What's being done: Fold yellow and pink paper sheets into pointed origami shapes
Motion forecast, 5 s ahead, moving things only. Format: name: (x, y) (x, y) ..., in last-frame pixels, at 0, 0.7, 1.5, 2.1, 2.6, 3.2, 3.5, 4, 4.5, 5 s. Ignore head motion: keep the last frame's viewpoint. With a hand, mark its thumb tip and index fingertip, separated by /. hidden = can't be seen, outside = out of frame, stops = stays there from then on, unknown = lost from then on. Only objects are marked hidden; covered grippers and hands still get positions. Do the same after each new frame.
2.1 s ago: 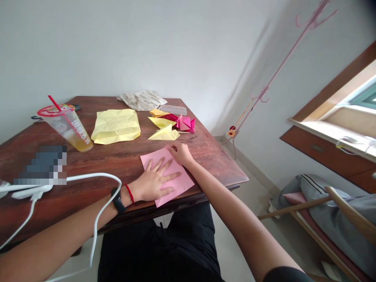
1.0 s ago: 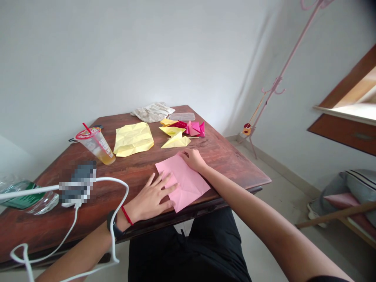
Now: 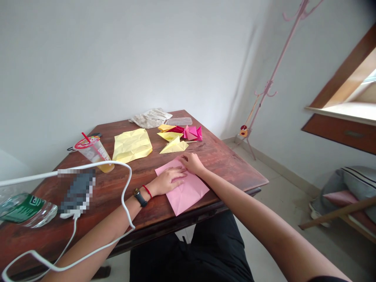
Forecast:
light pink paper sheet: (182, 185) (180, 185) (179, 172) (176, 178) (176, 179) (175, 180) (175, 177) (174, 177) (174, 182) (174, 186)
left hand: (185, 183)/(189, 178) (185, 200)/(190, 181) (162, 184)/(171, 171) (166, 194)/(182, 180) (166, 193)/(182, 180) (165, 197)/(182, 182) (171, 191)/(181, 184) (176, 191)/(179, 186) (157, 167)/(154, 161) (159, 168)/(161, 161)
right hand: (180, 159)/(180, 163) (180, 158)/(180, 162) (177, 143)/(176, 147) (168, 154)/(170, 158) (173, 148)/(172, 150) (170, 169)/(164, 165) (171, 169)/(164, 166) (171, 169)/(165, 165) (172, 169)/(164, 167) (168, 159)/(169, 161)

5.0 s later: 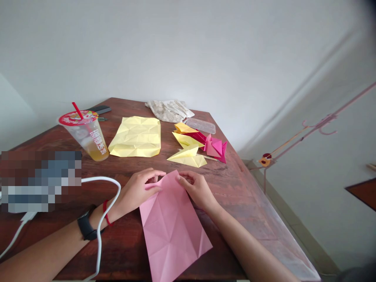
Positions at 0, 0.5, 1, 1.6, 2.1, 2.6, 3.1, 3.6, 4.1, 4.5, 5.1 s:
light pink paper sheet: (173, 223) (170, 229) (171, 230) (174, 228) (181, 225) (181, 223) (189, 204) (177, 189) (172, 189) stops
left hand: (161, 187)/(166, 176) (164, 186)/(166, 190) (163, 187)/(164, 194) (165, 191)/(170, 179) (171, 237)/(187, 208) outside/(195, 260) (180, 224)/(184, 226) (175, 206)/(174, 205) (168, 201)/(173, 205) (169, 202)/(174, 205) (172, 201)/(174, 204)
right hand: (176, 177)/(176, 177) (175, 180)/(172, 188) (174, 179)/(171, 189) (176, 177)/(174, 186) (180, 177)/(180, 185) (182, 176)/(183, 185) (187, 171)/(184, 170) (186, 197)/(185, 195) (188, 195)/(186, 192) (187, 194)/(181, 194) (188, 194)/(181, 195)

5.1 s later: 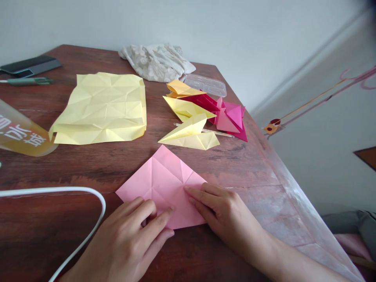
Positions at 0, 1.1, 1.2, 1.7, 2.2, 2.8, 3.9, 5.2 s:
left hand: (166, 226)/(172, 221) (171, 256)/(174, 232) (178, 265)/(177, 232) outside/(187, 242) outside/(198, 253) outside/(203, 245) outside/(197, 231) outside/(207, 228)
right hand: (193, 199)/(182, 198) (193, 198)/(181, 194) (193, 198)/(181, 195) (194, 198)/(183, 201) (193, 198)/(181, 197) (193, 196)/(185, 201) (193, 198)/(189, 204) (194, 198)/(193, 204)

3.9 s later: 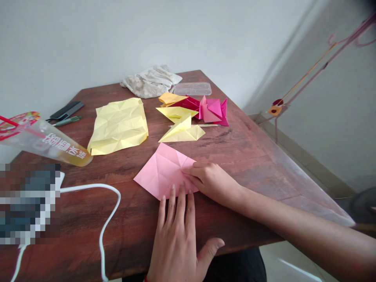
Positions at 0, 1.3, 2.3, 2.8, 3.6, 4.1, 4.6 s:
light pink paper sheet: (167, 174) (165, 175) (165, 179) (165, 180) (169, 184) (167, 183) (171, 202)
left hand: (219, 241)/(192, 195) (231, 241)/(202, 194) (183, 238)/(169, 205) (177, 215)/(176, 194) (179, 207)/(182, 187) (184, 213)/(182, 188) (200, 255)/(198, 224)
right hand: (188, 176)/(187, 182) (189, 176)/(191, 182) (189, 178)/(181, 172) (188, 179)/(180, 174) (186, 228)/(172, 206) (212, 219)/(199, 201) (202, 202)/(201, 185)

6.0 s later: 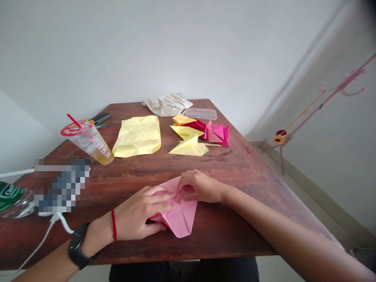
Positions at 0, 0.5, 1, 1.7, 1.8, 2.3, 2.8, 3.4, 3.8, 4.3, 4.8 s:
light pink paper sheet: (173, 205) (172, 209) (178, 199) (179, 197) (178, 197) (179, 198) (178, 199) (176, 198) (176, 198) (178, 199) (178, 200)
left hand: (164, 227)/(177, 208) (161, 218)/(178, 213) (173, 224)/(178, 208) (178, 210)/(176, 190) (179, 209)/(176, 190) (175, 208)/(176, 196) (178, 222)/(174, 194) (186, 264)/(187, 222) (175, 242)/(178, 213) (157, 206)/(161, 196) (161, 199)/(158, 204)
right hand: (182, 200)/(179, 195) (183, 196)/(181, 197) (185, 198)/(180, 198) (184, 205)/(180, 194) (185, 207)/(180, 194) (186, 208)/(177, 197) (186, 214)/(179, 200) (186, 212)/(177, 200) (186, 210)/(180, 202) (180, 219)/(181, 202) (180, 216)/(187, 205)

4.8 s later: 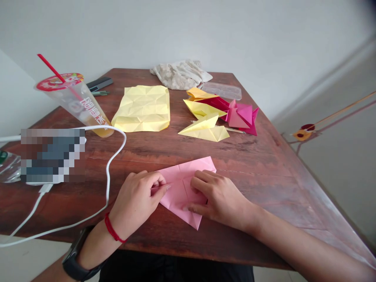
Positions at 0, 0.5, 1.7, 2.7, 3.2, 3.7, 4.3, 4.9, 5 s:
light pink paper sheet: (185, 190) (183, 188) (184, 188) (181, 189) (181, 188) (182, 189) (179, 192) stops
left hand: (165, 185)/(161, 191) (166, 182)/(162, 192) (165, 181)/(163, 192) (165, 215)/(175, 199) (172, 263)/(179, 218) (143, 222)/(152, 195) outside/(201, 233) (188, 253)/(186, 236) (177, 241)/(179, 230)
right hand: (185, 207)/(195, 196) (188, 211)/(181, 192) (186, 203)/(186, 191) (187, 198)/(182, 190) (188, 197)/(185, 193) (187, 195)/(183, 191) (189, 193)/(181, 186) (215, 185)/(205, 176) (219, 184)/(208, 175)

